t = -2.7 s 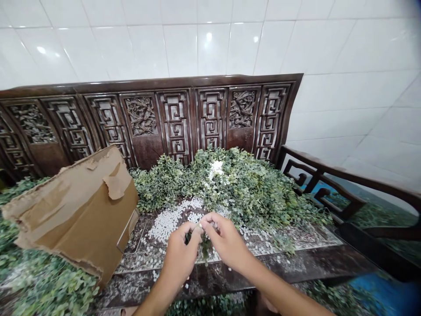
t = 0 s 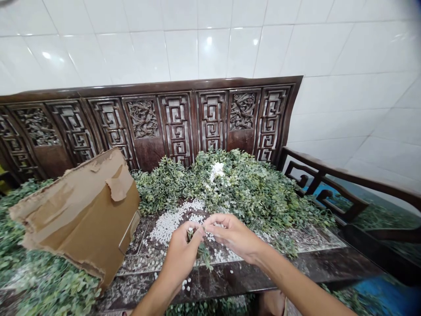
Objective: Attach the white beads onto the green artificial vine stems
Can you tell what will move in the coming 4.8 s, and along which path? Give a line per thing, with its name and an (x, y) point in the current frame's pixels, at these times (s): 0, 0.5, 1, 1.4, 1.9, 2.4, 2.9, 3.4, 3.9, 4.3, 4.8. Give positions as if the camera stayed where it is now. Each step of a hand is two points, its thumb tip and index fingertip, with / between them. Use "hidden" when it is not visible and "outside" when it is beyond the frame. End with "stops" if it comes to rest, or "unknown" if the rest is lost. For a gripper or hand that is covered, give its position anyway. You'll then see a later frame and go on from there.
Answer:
green artificial vine sprig: (201, 246) (202, 248) (203, 248) (203, 247) (204, 251) (195, 239) (195, 239) (194, 239) (196, 238) (197, 242) (196, 241)
left hand: (204, 226)/(205, 235) (205, 227)/(206, 240) (207, 228)/(207, 239) (207, 228)/(207, 241) (210, 230)/(209, 240) (188, 217)/(191, 223) (209, 233)/(209, 232) (203, 220)/(204, 229) (206, 227)/(208, 234) (206, 229)/(210, 232) (202, 229)/(205, 238)
right hand: (207, 227)/(206, 231) (209, 231)/(211, 235) (210, 230)/(212, 235) (211, 230)/(212, 235) (209, 231)/(211, 236) (204, 226)/(203, 241) (204, 224)/(214, 236) (214, 214)/(217, 228) (210, 224)/(206, 228) (209, 222)/(211, 230) (207, 228)/(205, 231)

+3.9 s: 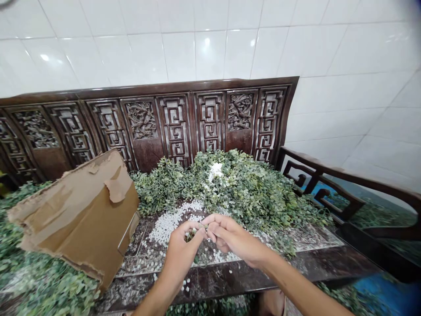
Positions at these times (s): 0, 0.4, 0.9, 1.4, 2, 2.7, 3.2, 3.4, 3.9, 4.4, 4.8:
green artificial vine sprig: (194, 238) (195, 242) (193, 241) (193, 241) (193, 243) (197, 248) (236, 220) hidden hidden hidden hidden
green artificial vine sprig: hidden hidden hidden hidden hidden hidden hidden hidden (239, 224) (221, 230) (219, 227)
left hand: (204, 227)/(206, 234) (204, 229)/(208, 232) (200, 230)/(203, 238) (199, 229)/(200, 241) (198, 228)/(199, 240) (200, 228)/(201, 240) outside outside (224, 312)/(223, 301) (210, 250)/(209, 245) (209, 246)/(205, 230)
right hand: (207, 224)/(204, 228) (207, 222)/(208, 230) (205, 228)/(203, 231) (203, 228)/(197, 229) (202, 223)/(196, 231) (201, 225)/(203, 242) (237, 206)/(239, 207) (240, 205)/(242, 214) (240, 217)/(246, 225) (226, 217)/(230, 223) (229, 217)/(236, 217)

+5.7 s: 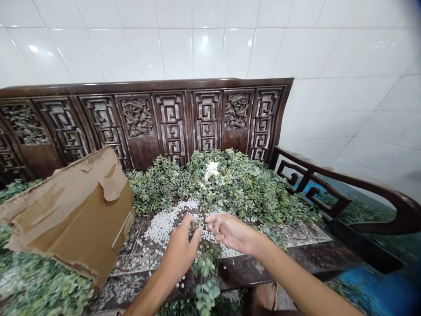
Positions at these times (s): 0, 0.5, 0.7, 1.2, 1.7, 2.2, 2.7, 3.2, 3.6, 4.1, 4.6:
green artificial vine sprig: (205, 268) (203, 270) (206, 242) (196, 248) stops
left hand: (201, 228)/(200, 227) (202, 223)/(201, 233) (203, 225)/(204, 225) (199, 226)/(201, 233) (197, 224)/(196, 238) stops
right hand: (208, 221)/(208, 221) (206, 217)/(212, 228) (205, 221)/(203, 226) (203, 221)/(204, 227) (204, 218)/(201, 224) (200, 222)/(201, 226) (201, 225)/(204, 228) (200, 226)/(204, 229) (201, 224)/(204, 228) (202, 223)/(205, 227) (201, 223)/(201, 221)

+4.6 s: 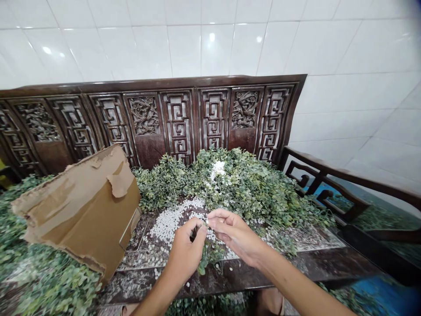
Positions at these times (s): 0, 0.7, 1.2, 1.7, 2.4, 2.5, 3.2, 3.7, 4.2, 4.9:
green artificial vine sprig: (205, 251) (204, 252) (204, 248) (204, 247) (201, 250) (200, 249) (198, 249) (201, 250) (195, 236) (194, 232)
left hand: (205, 226)/(204, 239) (204, 226)/(202, 239) (202, 226)/(200, 238) (202, 225)/(202, 238) (202, 224)/(199, 238) (202, 224)/(199, 238) (199, 226)/(194, 237) (203, 220)/(201, 231) (185, 200)/(185, 207) (182, 196)/(183, 206)
right hand: (209, 223)/(209, 221) (208, 223)/(207, 225) (207, 222)/(207, 228) (207, 222)/(205, 227) (205, 222)/(203, 227) (205, 222)/(203, 226) (204, 224)/(201, 228) (211, 216)/(207, 223) (203, 252)/(203, 244) (200, 244)/(202, 240)

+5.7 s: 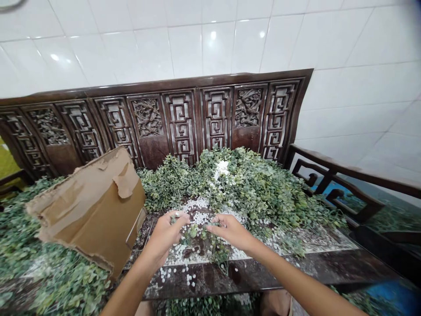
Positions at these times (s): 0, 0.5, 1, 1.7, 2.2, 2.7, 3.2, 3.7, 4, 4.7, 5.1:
green artificial vine sprig: (192, 231) (198, 227) (199, 231) (198, 225) (197, 228) (198, 231) (198, 234) (198, 234) (199, 234) (197, 238) (198, 239)
left hand: (192, 216)/(189, 220) (185, 213)/(185, 218) (198, 227)/(192, 221) (201, 224)/(198, 225) (203, 225)/(198, 227) (202, 223)/(202, 227) (203, 225)/(201, 232) (201, 221)/(199, 229) (202, 223)/(201, 230) (201, 228)/(201, 233) (203, 228)/(200, 231)
right hand: (206, 226)/(212, 231) (208, 211)/(207, 224) (208, 218)/(217, 227) (209, 215)/(207, 223) (207, 222)/(207, 223) (206, 219)/(206, 222) (204, 222)/(204, 225) (205, 220)/(204, 224) (205, 223)/(202, 227) (205, 227)/(201, 233) (206, 227)/(203, 232)

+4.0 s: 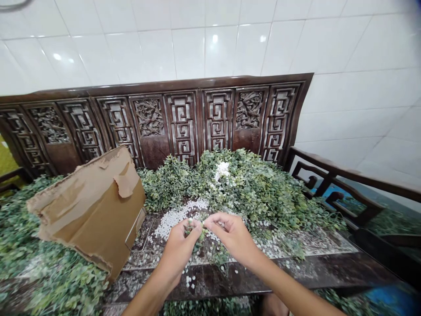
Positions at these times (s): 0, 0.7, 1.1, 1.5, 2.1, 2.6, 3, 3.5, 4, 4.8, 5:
green artificial vine sprig: (200, 234) (198, 239) (199, 239) (201, 238) (200, 241) (199, 233) (198, 227) (201, 233) (201, 227) stops
left hand: (203, 224)/(203, 231) (203, 228)/(202, 233) (204, 228)/(201, 231) (205, 227)/(201, 229) (206, 230)/(199, 229) (201, 220)/(198, 218) (196, 217)/(196, 220) (199, 219)/(200, 227) (204, 223)/(200, 227) stops
right hand: (207, 223)/(203, 227) (206, 227)/(202, 233) (208, 227)/(204, 233) (210, 227)/(206, 233) (209, 228)/(207, 236) (212, 215)/(214, 229) (215, 221)/(211, 220) (220, 213)/(223, 217) (221, 216)/(225, 218) (220, 209)/(228, 218) (220, 209)/(227, 218)

